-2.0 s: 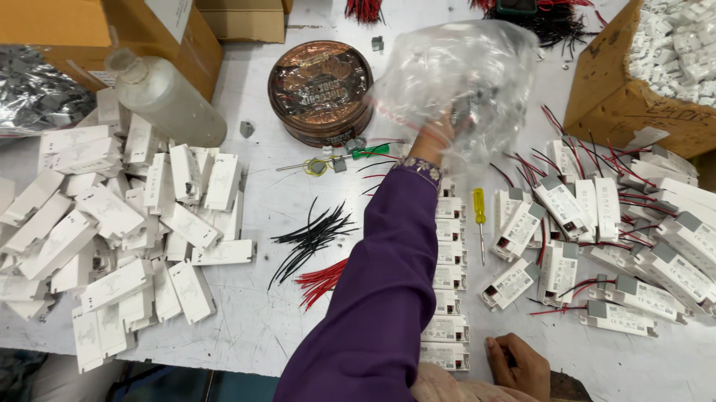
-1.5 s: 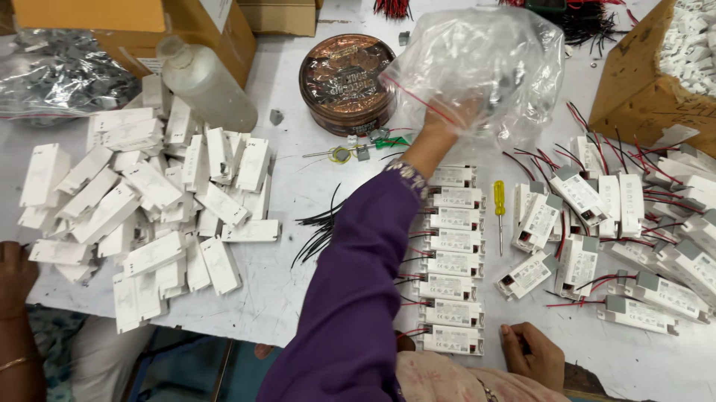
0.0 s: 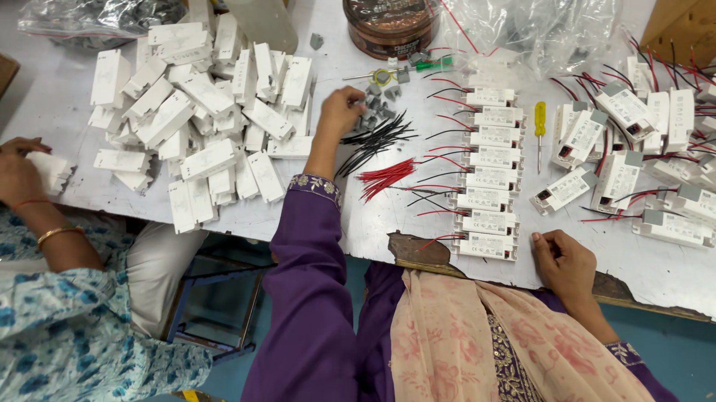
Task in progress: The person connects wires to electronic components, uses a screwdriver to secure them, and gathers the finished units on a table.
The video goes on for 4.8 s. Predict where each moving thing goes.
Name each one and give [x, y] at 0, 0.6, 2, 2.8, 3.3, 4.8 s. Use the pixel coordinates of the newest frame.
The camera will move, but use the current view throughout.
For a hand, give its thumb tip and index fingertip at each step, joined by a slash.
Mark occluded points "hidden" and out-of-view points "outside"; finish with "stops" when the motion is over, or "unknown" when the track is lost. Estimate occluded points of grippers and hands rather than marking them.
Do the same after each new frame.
handful of gray plastic caps: [377, 106] [383, 104] [407, 188] [397, 190] [416, 219] [466, 218]
left hand: [366, 108]/[363, 94] [364, 103]/[365, 86] [408, 181]/[415, 172] [395, 182]/[400, 173] [415, 215]/[420, 206] [475, 215]/[475, 209]
right hand: [535, 237]/[542, 239] [504, 129]/[510, 125] outside [473, 323]/[439, 277] [477, 249]/[482, 207] [493, 222]/[487, 206]

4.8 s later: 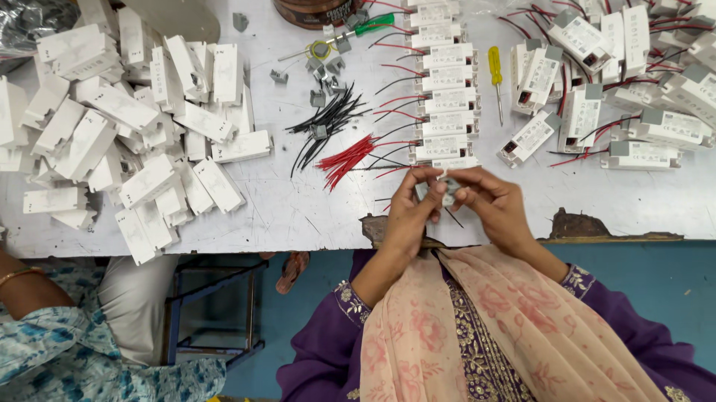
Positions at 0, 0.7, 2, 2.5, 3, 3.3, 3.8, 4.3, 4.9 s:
white wired LED driver: hidden [443, 198] [437, 199] [441, 198] [444, 199] [446, 199] [453, 196] [472, 203] [529, 168]
small gray plastic cap: [450, 186] [436, 193] hidden [430, 200] hidden hidden hidden [448, 197] [539, 115]
left hand: [439, 188]/[438, 180] [416, 198]/[412, 196] [422, 205]/[417, 201] [433, 222]/[422, 194] [433, 213]/[429, 191] [433, 212]/[429, 193] [431, 207]/[430, 189] [425, 189]/[425, 181] [421, 184]/[427, 183]
right hand: [458, 192]/[450, 175] [438, 202]/[432, 183] [427, 210]/[430, 192] [441, 208]/[441, 187] [431, 212]/[438, 189] [431, 209]/[442, 192] [432, 200]/[443, 187] [467, 210]/[461, 185] [548, 142]/[513, 141]

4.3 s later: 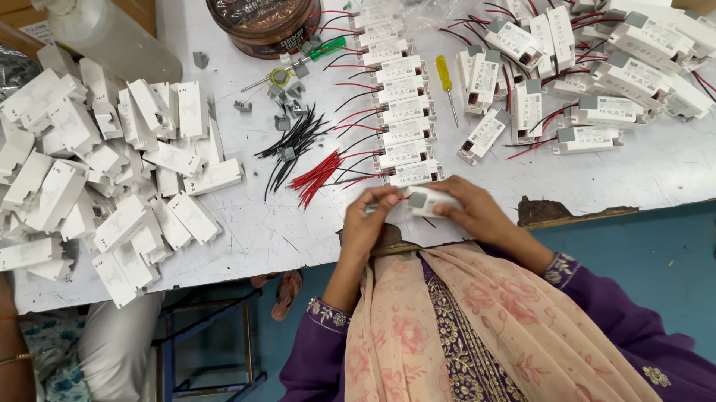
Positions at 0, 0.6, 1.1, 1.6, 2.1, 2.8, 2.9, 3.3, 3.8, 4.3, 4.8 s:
white wired LED driver: [434, 204] [482, 166] [547, 51] [479, 34] stops
white wired LED driver: [414, 174] [414, 174] [414, 174] [414, 174] [414, 174] [416, 175] [416, 184] [419, 196] [419, 196] [417, 193] [411, 191]
small gray plastic cap: [417, 201] [492, 116] [558, 39] hidden hidden hidden hidden hidden hidden hidden hidden
small gray plastic cap: hidden hidden hidden [396, 185] [408, 193] [411, 164] [411, 175] [406, 192] [404, 193] stops
left hand: [394, 195]/[394, 188] [390, 191]/[396, 189] [375, 199]/[376, 184] [401, 188]/[399, 175] [418, 203]/[396, 174] [389, 180]/[388, 173] [391, 188]/[389, 183] [412, 215]/[393, 188] [410, 213]/[394, 192] [411, 212]/[393, 192] [408, 211]/[391, 184]
right hand: [437, 211]/[428, 188] [501, 140]/[471, 142] [543, 42]/[560, 27] [427, 170]/[423, 160] [427, 195]/[418, 181] [414, 173]/[409, 154] [415, 184]/[410, 165] [411, 199]/[400, 184] [406, 202]/[399, 191] [406, 201]/[400, 189] [406, 202]/[407, 183]

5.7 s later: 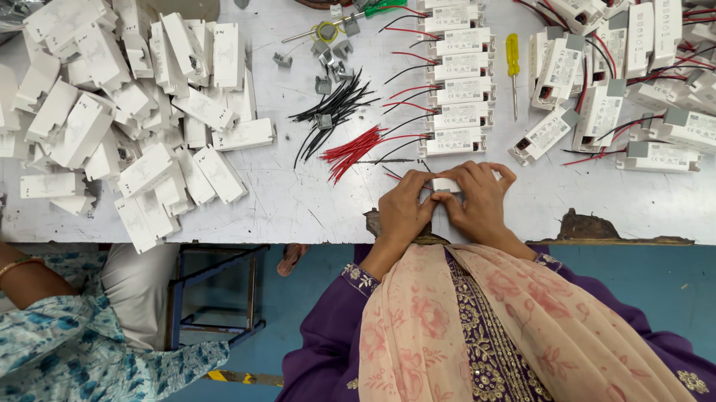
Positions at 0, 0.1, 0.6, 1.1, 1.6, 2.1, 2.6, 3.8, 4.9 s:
white wired LED driver: [454, 185] [454, 186] [452, 185] [663, 7] [641, 30] stops
white wired LED driver: [454, 142] [454, 142] [454, 142] [454, 142] [454, 142] [454, 142] [458, 166] [464, 177] [466, 163]
small gray plastic cap: hidden hidden hidden hidden [450, 178] [482, 159] [448, 160] hidden [454, 170]
left hand: [440, 193]/[432, 177] [439, 193]/[433, 177] [437, 181]/[426, 174] [420, 168]/[428, 158] [445, 182]/[438, 153] [453, 177]/[444, 162] [429, 170]/[428, 165] [436, 180]/[432, 175] [447, 184]/[436, 164]
right hand: [435, 192]/[442, 177] [436, 190]/[443, 178] [449, 204]/[449, 168] [641, 32]/outside [478, 185]/[477, 167] [484, 172]/[482, 150] [452, 167]/[450, 147] [446, 187]/[446, 167] [453, 177]/[449, 155]

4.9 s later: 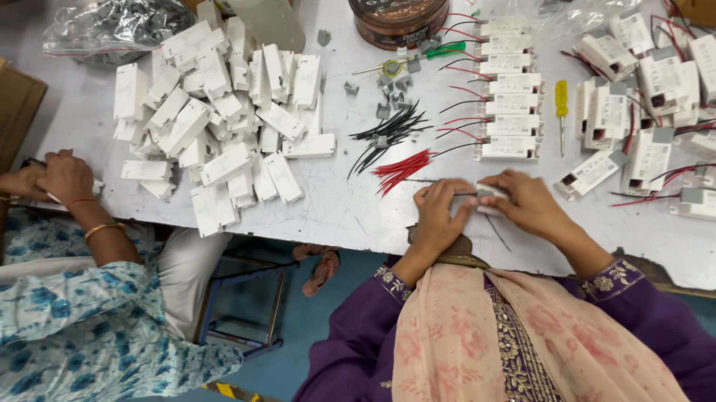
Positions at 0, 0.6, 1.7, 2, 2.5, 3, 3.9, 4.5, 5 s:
white wired LED driver: [497, 195] [503, 198] [509, 189] [513, 201] [529, 181] [514, 192] [508, 190] [641, 52] [632, 69]
small gray plastic cap: [484, 195] hidden hidden [497, 194] [509, 186] [495, 199] [491, 180] [638, 38] [639, 48]
left hand: [476, 204]/[467, 186] [496, 213]/[485, 193] [491, 204]/[486, 189] [501, 204]/[483, 193] [505, 196]/[499, 172] [502, 204]/[496, 184] [493, 188]/[484, 180] [390, 161]/[386, 151] [418, 91]/[389, 68]
right hand: [483, 202]/[481, 184] [487, 212]/[496, 190] [487, 196]/[499, 188] [499, 224]/[507, 187] [505, 205]/[506, 167] [499, 204]/[502, 184] [491, 211]/[500, 175] [624, 79]/[659, 50] [493, 197]/[493, 183]

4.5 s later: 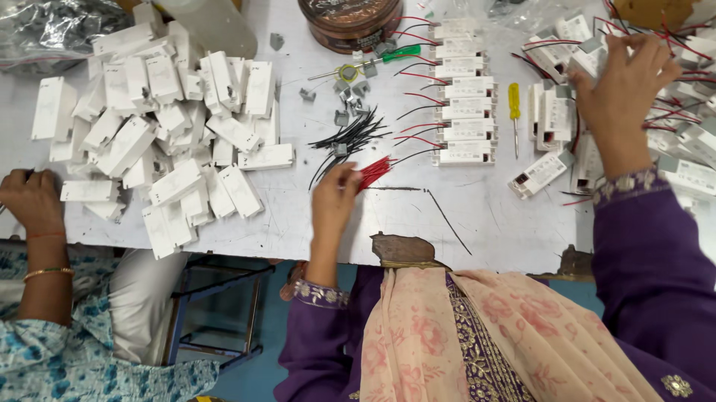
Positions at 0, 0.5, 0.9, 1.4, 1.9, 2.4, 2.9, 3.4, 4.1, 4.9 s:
handful of gray plastic caps: hidden hidden [369, 81] [342, 113] [353, 93] [396, 206] [396, 209] [386, 224] [451, 227] hidden
white wired LED driver: [593, 61] [581, 83] stops
white wired LED driver: [464, 153] [464, 153] [464, 153] [464, 153] [468, 180] [471, 199] [472, 208] stops
white wired LED driver: [467, 131] [467, 131] [467, 131] [467, 131] [472, 158] [473, 175] [470, 181] stops
white wired LED driver: [467, 108] [467, 108] [467, 108] [467, 108] [472, 136] [473, 152] [470, 159] stops
white wired LED driver: [469, 87] [469, 87] [469, 87] [469, 87] [471, 115] [473, 131] [472, 138] stops
white wired LED driver: [459, 68] [459, 68] [459, 68] [459, 68] [455, 94] [461, 111] [465, 118] stops
white wired LED driver: [459, 49] [459, 49] [459, 49] [460, 66] [461, 80] [461, 91] [471, 99] stops
white wired LED driver: [456, 30] [456, 30] [456, 30] [462, 41] [465, 57] [467, 72] [472, 79] stops
left hand: [358, 173]/[354, 163] [383, 99]/[353, 76] [382, 78]/[370, 75] [320, 91]/[336, 90] [357, 73]/[360, 83] [398, 185]/[406, 185] [409, 197]/[413, 195] [375, 200]/[397, 200] [448, 197]/[465, 216] [438, 214]/[437, 210]
right hand: [579, 84]/[608, 57] [462, 205]/[462, 191] [482, 149]/[480, 138] [452, 52]/[459, 26] [455, 66]/[469, 41] [469, 76]/[471, 57] [515, 130]/[514, 125] [519, 173]/[514, 161] [466, 212]/[462, 191] [460, 218]/[456, 197]

